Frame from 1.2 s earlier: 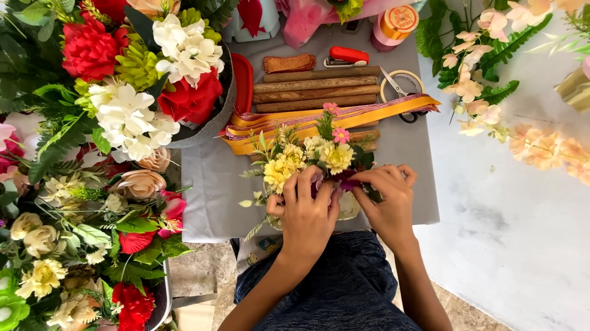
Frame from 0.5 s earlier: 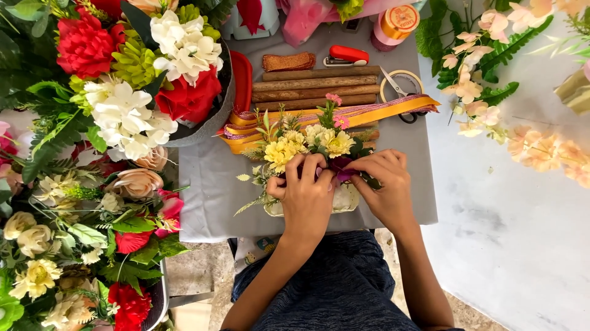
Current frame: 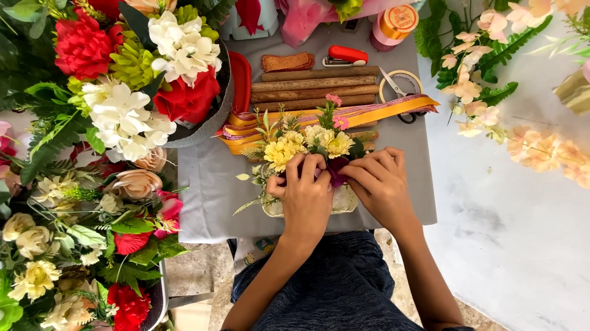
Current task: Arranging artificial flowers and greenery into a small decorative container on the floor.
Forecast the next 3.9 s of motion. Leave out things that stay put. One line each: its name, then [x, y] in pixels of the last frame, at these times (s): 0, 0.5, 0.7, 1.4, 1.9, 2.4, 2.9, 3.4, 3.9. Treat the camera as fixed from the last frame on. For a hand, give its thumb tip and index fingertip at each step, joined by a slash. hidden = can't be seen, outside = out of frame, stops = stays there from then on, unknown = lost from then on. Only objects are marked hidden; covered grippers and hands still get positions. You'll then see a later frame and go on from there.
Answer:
small flower arrangement in cream container: [310, 165] [307, 168] [307, 167] [308, 172] [316, 187] stops
dark green leaf sprig with berries: hidden hidden hidden hidden [378, 197] [369, 202] [369, 199] [367, 191] [370, 190]
left hand: [325, 171]/[328, 179] [326, 177]/[328, 185] [328, 180]/[326, 186] [329, 182]/[328, 186] [324, 216]/[321, 202] [247, 198]/[241, 181] [253, 193]/[260, 178] [254, 200]/[258, 186] [320, 227]/[321, 217]
right hand: [346, 169]/[342, 169] [341, 170]/[338, 171] [341, 172]/[341, 171] [343, 186]/[343, 186] [387, 202]/[393, 192] [364, 211]/[383, 186] [365, 213]/[374, 202] [361, 211]/[376, 191] [363, 208]/[372, 198]

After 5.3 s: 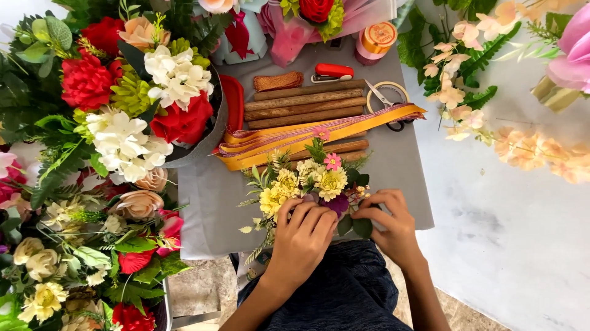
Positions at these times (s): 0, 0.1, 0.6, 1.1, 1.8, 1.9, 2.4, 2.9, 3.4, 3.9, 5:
small flower arrangement in cream container: [306, 196] [306, 195] [308, 195] [305, 199] [299, 222] [299, 217] [305, 197] [300, 197] [304, 202] [304, 197] [301, 197]
dark green leaf sprig with berries: [358, 210] [363, 206] [370, 199] [364, 198] [358, 195] [358, 193] [369, 200] [362, 197] [360, 198] [367, 194] [363, 193]
left hand: [333, 221]/[333, 216] [333, 221]/[333, 216] [336, 218]/[340, 208] [288, 229]/[286, 224] [254, 223]/[257, 200] [243, 218]/[255, 199] [236, 165]/[258, 155] [257, 280]/[251, 195] [278, 246]/[262, 199] [280, 244]/[261, 195] [284, 245]/[258, 192]
right hand: [360, 223]/[355, 216] [363, 218]/[359, 213] [357, 221]/[370, 194] [345, 211]/[353, 198] [345, 201]/[350, 196] [344, 198]/[351, 196] [352, 202]/[355, 200] [348, 205]/[353, 189] [344, 205]/[349, 194] [357, 205]/[361, 177] [347, 201]/[350, 190]

